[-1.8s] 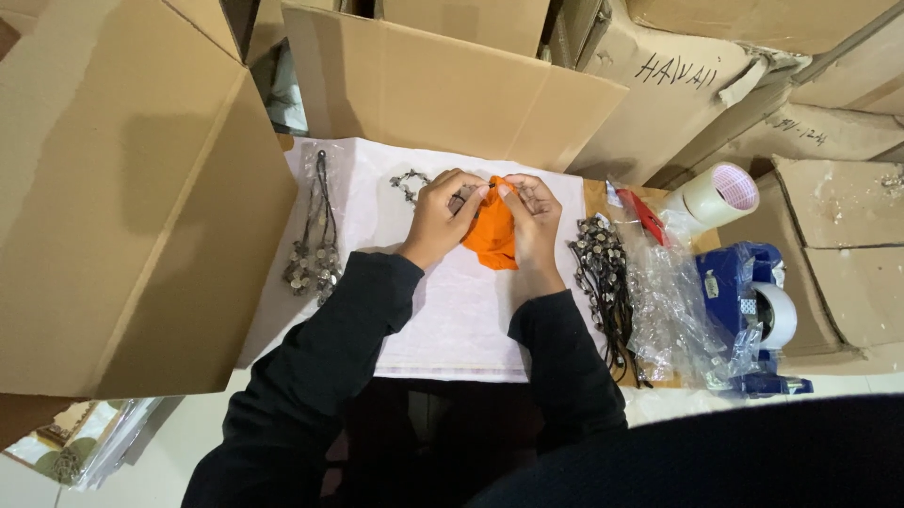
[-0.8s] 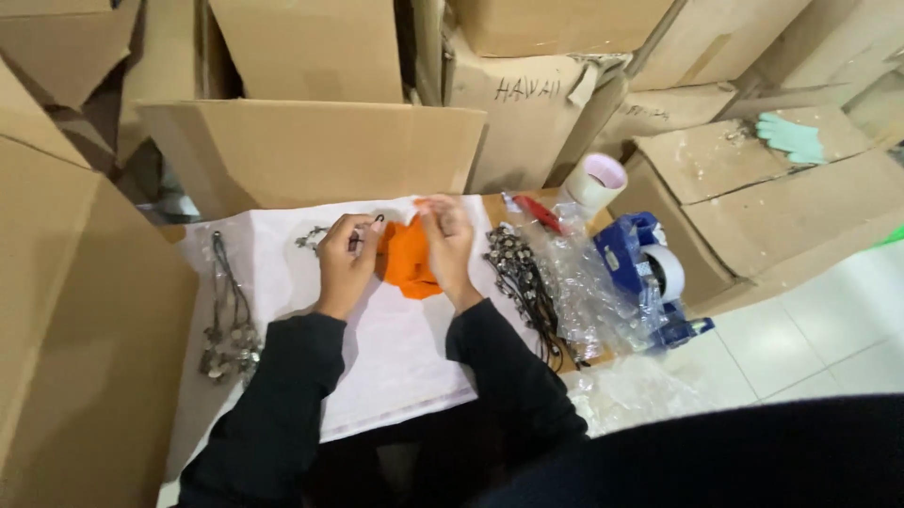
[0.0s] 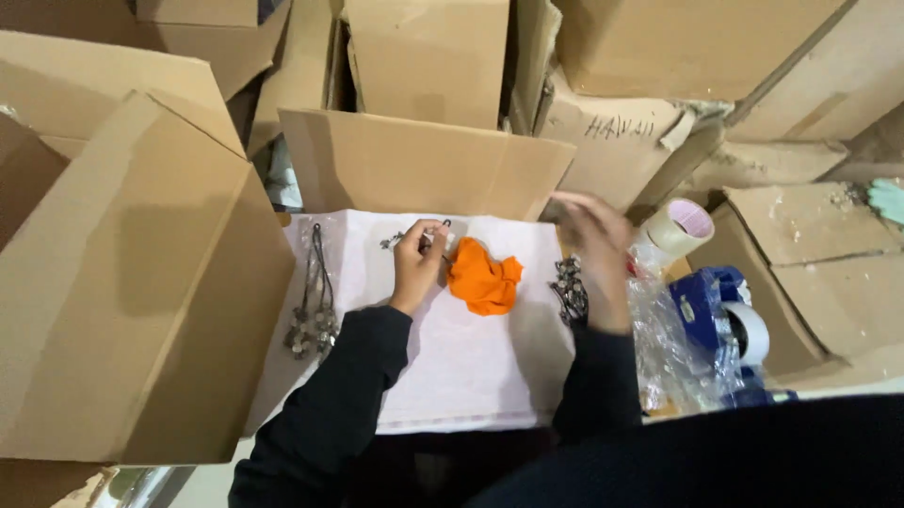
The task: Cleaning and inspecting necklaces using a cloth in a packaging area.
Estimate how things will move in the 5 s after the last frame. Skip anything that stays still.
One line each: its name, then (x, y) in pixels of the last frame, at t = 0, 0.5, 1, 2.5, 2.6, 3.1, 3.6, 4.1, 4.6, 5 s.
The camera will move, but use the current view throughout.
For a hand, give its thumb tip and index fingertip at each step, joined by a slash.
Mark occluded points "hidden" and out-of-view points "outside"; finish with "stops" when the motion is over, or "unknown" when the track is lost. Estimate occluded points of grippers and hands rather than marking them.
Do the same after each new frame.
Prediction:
orange cloth: (483, 277) (472, 288) (444, 282) (456, 246) (456, 245) (474, 270) (468, 264) stops
black cord necklace with beads: (403, 240) (403, 242) (402, 241) (421, 275) (421, 275) (415, 260) (431, 297) (478, 298) (463, 292) (455, 294)
left hand: (441, 235)/(442, 230) (432, 230)/(435, 225) (430, 228)/(433, 223) (488, 281)/(493, 272) (488, 279)/(492, 271) (469, 246)/(472, 242) (439, 192)/(440, 177) (485, 246)/(487, 240) (467, 248)/(465, 241) (460, 254)/(463, 243)
right hand: (563, 201)/(555, 192) (456, 279)/(454, 256) (438, 263)/(435, 244) (472, 271)/(462, 236) (473, 272)/(462, 236) (481, 255)/(484, 230) (500, 340)/(509, 301) (499, 265)/(502, 254) (476, 246)/(477, 239) (469, 255)/(468, 253)

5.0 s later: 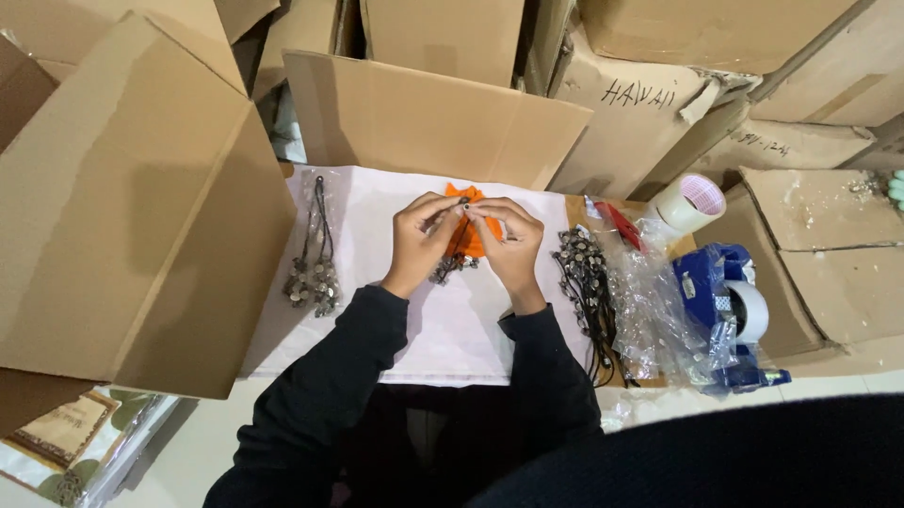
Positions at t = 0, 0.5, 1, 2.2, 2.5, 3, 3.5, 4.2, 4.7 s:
black cord necklace with beads: (453, 251) (453, 254) (451, 256) (434, 267) (432, 263) (446, 265) (465, 273) (458, 288) (458, 288)
clear plastic sleeve: hidden hidden hidden hidden hidden (711, 332) (710, 332) (684, 319) (585, 322)
left hand: (461, 211)/(464, 200) (464, 211)/(468, 205) (460, 210)/(466, 203) (448, 211)/(455, 210) (441, 203)/(448, 201) (508, 271)/(507, 264) (525, 295)/(532, 288) (565, 357)/(573, 294) (475, 313)/(457, 281)
right hand: (470, 212)/(469, 209) (470, 211)/(472, 207) (466, 216)/(470, 204) (461, 213)/(455, 207) (495, 262)/(517, 218) (714, 358)/(757, 357) (710, 344)/(748, 349) (795, 336)/(812, 342) (685, 325)/(687, 325)

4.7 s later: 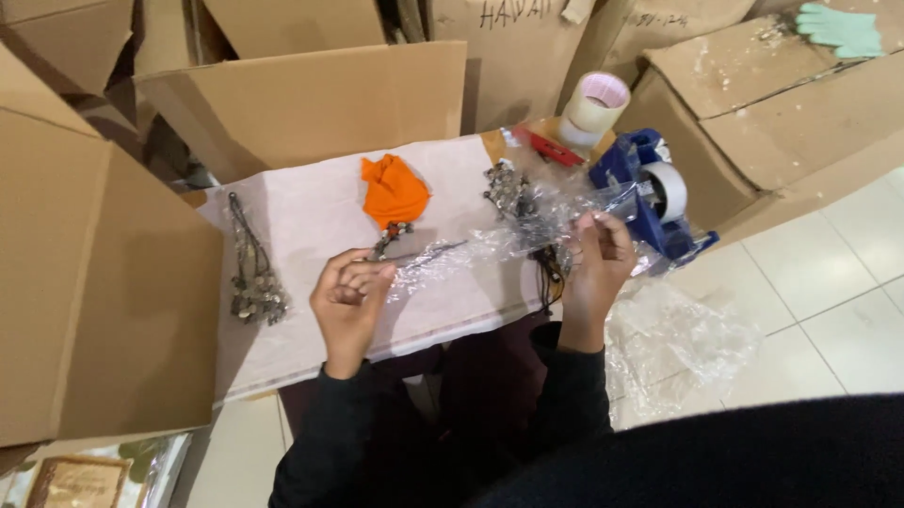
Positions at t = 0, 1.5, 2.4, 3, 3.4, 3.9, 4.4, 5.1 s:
black cord necklace with beads: (398, 251) (398, 251) (398, 251) (398, 251) (398, 251) (398, 251) (398, 251) (422, 266)
clear plastic sleeve: (494, 246) (366, 231) (369, 173) (369, 205) (353, 211) (367, 204) (340, 197) (340, 198)
left hand: (393, 271)/(367, 248) (254, 213)/(220, 208) (384, 179)/(376, 178) (353, 181)/(355, 185) (324, 177)/(321, 184) (371, 188)/(372, 186) (326, 174)/(332, 169) (317, 174)/(319, 174)
right hand: (588, 217)/(591, 217) (473, 232)/(476, 243) (467, 238)/(471, 244) (438, 253)/(437, 255) (424, 263)/(426, 266) (431, 253)/(432, 264) (401, 277)/(402, 252) (441, 271)/(444, 253)

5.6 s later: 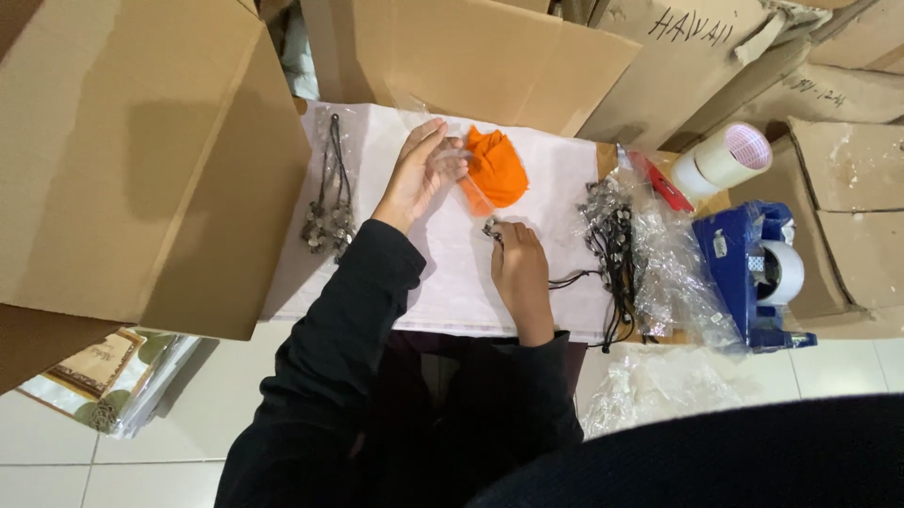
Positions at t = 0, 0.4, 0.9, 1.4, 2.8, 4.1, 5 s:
clear plastic sleeve: (451, 158) (453, 158) (454, 159) (450, 156) (447, 149) (461, 140) (452, 147)
left hand: (442, 126)/(439, 124) (443, 127)/(441, 124) (446, 127)/(441, 123) (448, 127)/(444, 122) (452, 130)/(450, 124) (503, 178)/(492, 134) (502, 201)/(493, 164)
right hand: (498, 241)/(494, 231) (519, 244)/(526, 219) (513, 243)/(531, 222) (507, 240)/(517, 231) (494, 247)/(482, 246) (507, 240)/(509, 232) (527, 241)/(526, 236)

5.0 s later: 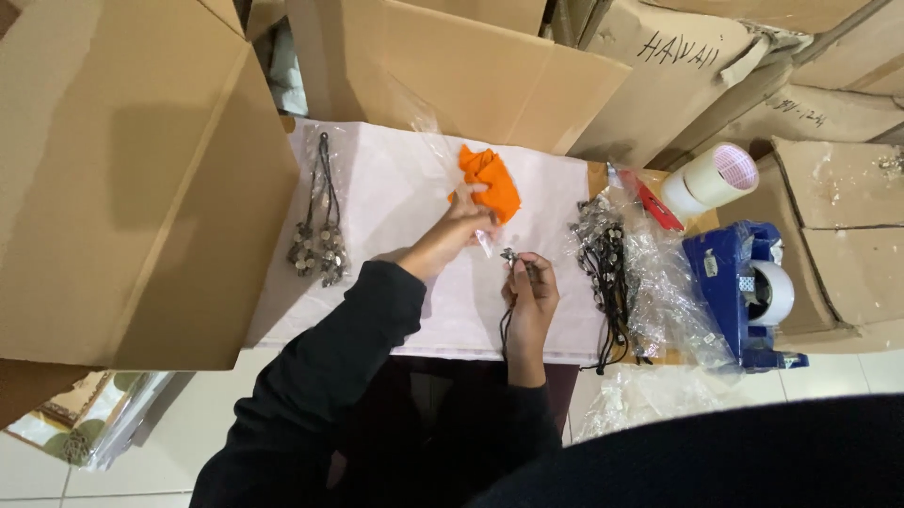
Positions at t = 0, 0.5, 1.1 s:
clear plastic sleeve: (445, 169) (472, 148) (418, 168)
left hand: (495, 224)/(486, 186) (504, 248)/(497, 187) (477, 274)/(456, 216)
right hand: (521, 265)/(520, 260) (524, 263)/(524, 259) (488, 265)/(492, 262)

